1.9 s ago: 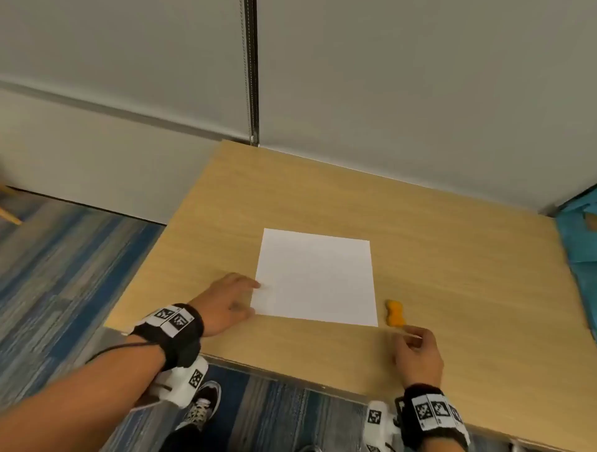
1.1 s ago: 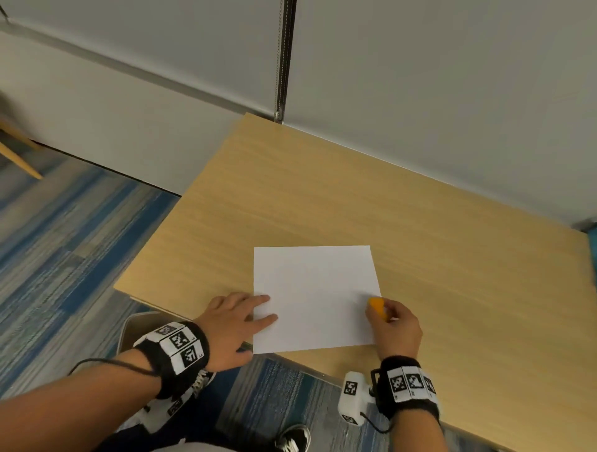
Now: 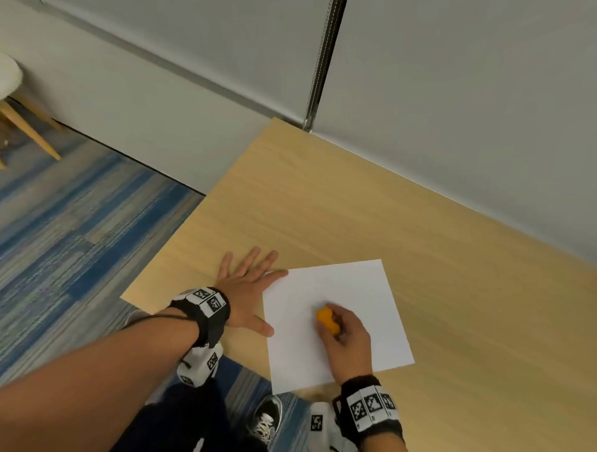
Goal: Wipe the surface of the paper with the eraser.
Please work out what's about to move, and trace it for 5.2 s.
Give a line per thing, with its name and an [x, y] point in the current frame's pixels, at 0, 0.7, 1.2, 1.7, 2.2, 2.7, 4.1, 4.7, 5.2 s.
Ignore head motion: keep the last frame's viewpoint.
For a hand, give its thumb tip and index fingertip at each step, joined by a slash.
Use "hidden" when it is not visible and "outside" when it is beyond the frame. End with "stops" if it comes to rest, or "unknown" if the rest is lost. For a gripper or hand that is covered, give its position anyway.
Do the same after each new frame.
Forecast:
white sheet of paper: [333, 322] [332, 317] [332, 318] [331, 321] [334, 326] [332, 324] [330, 309] [333, 307] [336, 308]
orange eraser: [327, 320] [329, 318] [330, 316] [326, 309] [295, 307] [299, 302] [312, 307] [283, 318] [298, 295]
left hand: [272, 335]/[284, 270] [274, 335]/[285, 269] [276, 318]/[288, 268] [273, 326]/[292, 277] [273, 330]/[293, 286] [273, 335]/[295, 283] [276, 335]/[295, 279] [278, 339]/[297, 280] [279, 340]/[298, 278]
right hand: [318, 322]/[326, 307] [320, 324]/[328, 304] [321, 319]/[328, 302] [318, 310]/[325, 294] [286, 308]/[293, 297] [292, 298]/[300, 302] [303, 308]/[311, 300] [274, 319]/[280, 309] [293, 292]/[296, 290]

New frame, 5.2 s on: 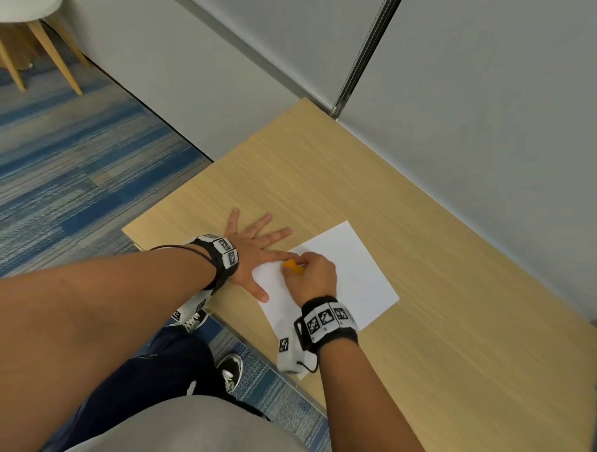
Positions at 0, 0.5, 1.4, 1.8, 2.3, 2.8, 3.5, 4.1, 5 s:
orange eraser: [293, 267] [272, 280] [295, 278] [299, 277] [279, 291] [304, 282] [285, 285] [273, 281] [300, 290]
left hand: [265, 304]/[295, 252] [264, 304]/[295, 253] [262, 306]/[295, 253] [257, 314]/[308, 257] [258, 315]/[308, 256] [259, 314]/[308, 255] [258, 314]/[308, 256] [257, 313]/[308, 256] [265, 319]/[311, 267]
right hand: [289, 263]/[291, 262] [265, 280]/[270, 276] [290, 275]/[297, 270] [293, 273]/[301, 268] [274, 289]/[282, 284] [297, 278]/[304, 276] [281, 282]/[287, 283] [268, 278]/[274, 279] [293, 287]/[297, 291]

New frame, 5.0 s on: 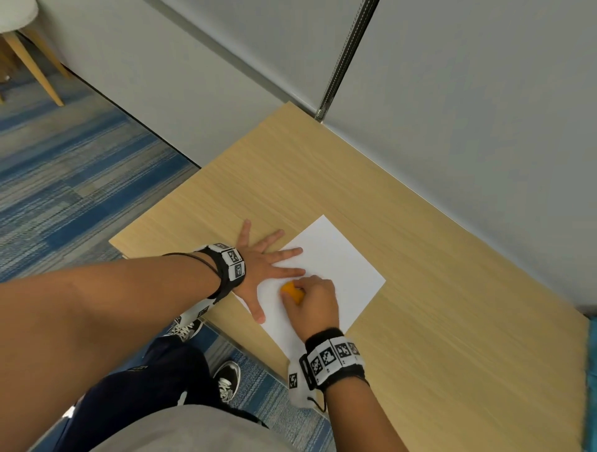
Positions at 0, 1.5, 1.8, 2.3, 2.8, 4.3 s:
orange eraser: [293, 292] [301, 297] [300, 299] [319, 296] [302, 303] [334, 304]
left hand: [259, 323]/[302, 268] [264, 325]/[303, 265] [263, 326]/[302, 266] [264, 326]/[303, 266] [263, 325]/[303, 265] [273, 322]/[302, 259]
right hand: [285, 290]/[289, 293] [297, 293]/[301, 297] [295, 296]/[300, 298] [313, 292]/[316, 297] [294, 301]/[300, 300] [327, 299]/[334, 296]

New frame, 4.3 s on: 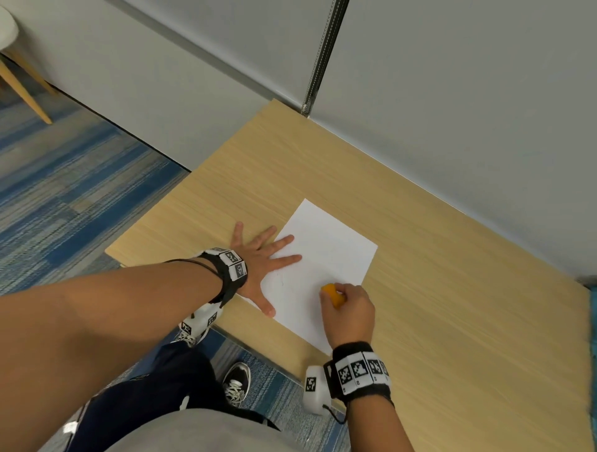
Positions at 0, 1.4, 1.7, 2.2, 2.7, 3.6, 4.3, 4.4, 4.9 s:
white sheet of paper: [312, 271] [298, 262] stops
orange eraser: [333, 294] [295, 308] [295, 306] [317, 296] [311, 302] [328, 283] [306, 293] [313, 295] [299, 294]
left hand: [273, 317]/[298, 253] [280, 324]/[317, 270] stops
right hand: [325, 290]/[333, 287] [290, 307]/[297, 304] [292, 304]/[297, 303] [312, 292]/[316, 297] [306, 299]/[311, 298] [321, 279]/[325, 279] [303, 291]/[307, 287] [308, 291]/[312, 289] [296, 291]/[301, 288]

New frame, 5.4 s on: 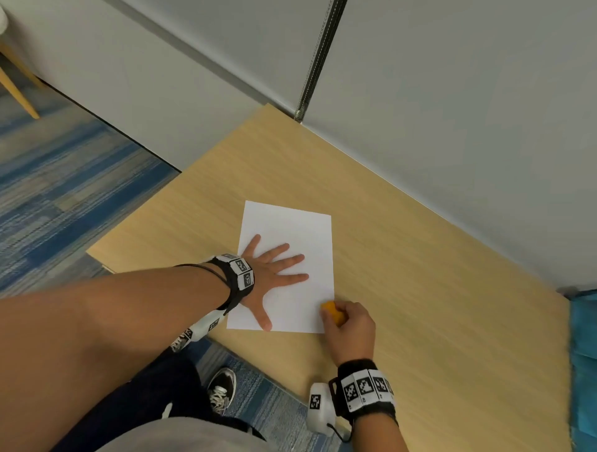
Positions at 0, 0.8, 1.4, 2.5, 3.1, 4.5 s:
white sheet of paper: [285, 267] [274, 274] stops
orange eraser: [333, 311] [335, 298] [315, 315] [323, 300] [320, 299] [337, 300]
left hand: [268, 330]/[304, 272] [287, 340]/[321, 283] [287, 340]/[320, 282] [287, 340]/[321, 282] [287, 340]/[322, 282] [295, 335]/[321, 279]
right hand: [325, 308]/[332, 304] [328, 294]/[333, 295] [309, 312]/[313, 305] [318, 296]/[322, 296] [315, 296]/[319, 292] [330, 295]/[335, 294]

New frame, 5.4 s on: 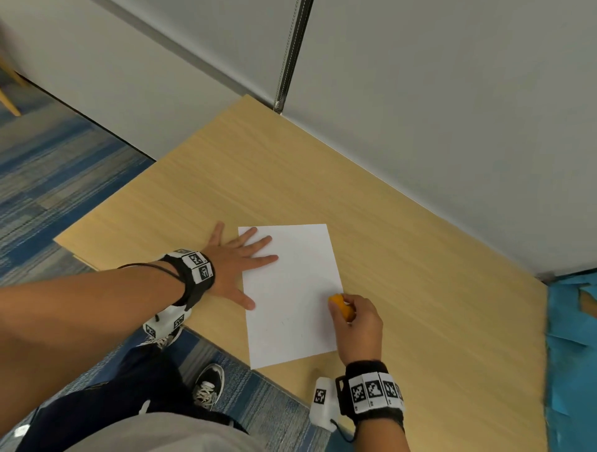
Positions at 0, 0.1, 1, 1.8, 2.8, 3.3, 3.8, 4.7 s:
orange eraser: [342, 307] [323, 299] [279, 283] [275, 282] [269, 298] [284, 289] [289, 290] [260, 290]
right hand: [333, 302]/[340, 295] [315, 295]/[322, 288] [274, 280]/[280, 281] [268, 275]/[275, 286] [264, 291]/[273, 302] [278, 283]/[285, 298] [284, 282]/[290, 297] [258, 283]/[266, 299]

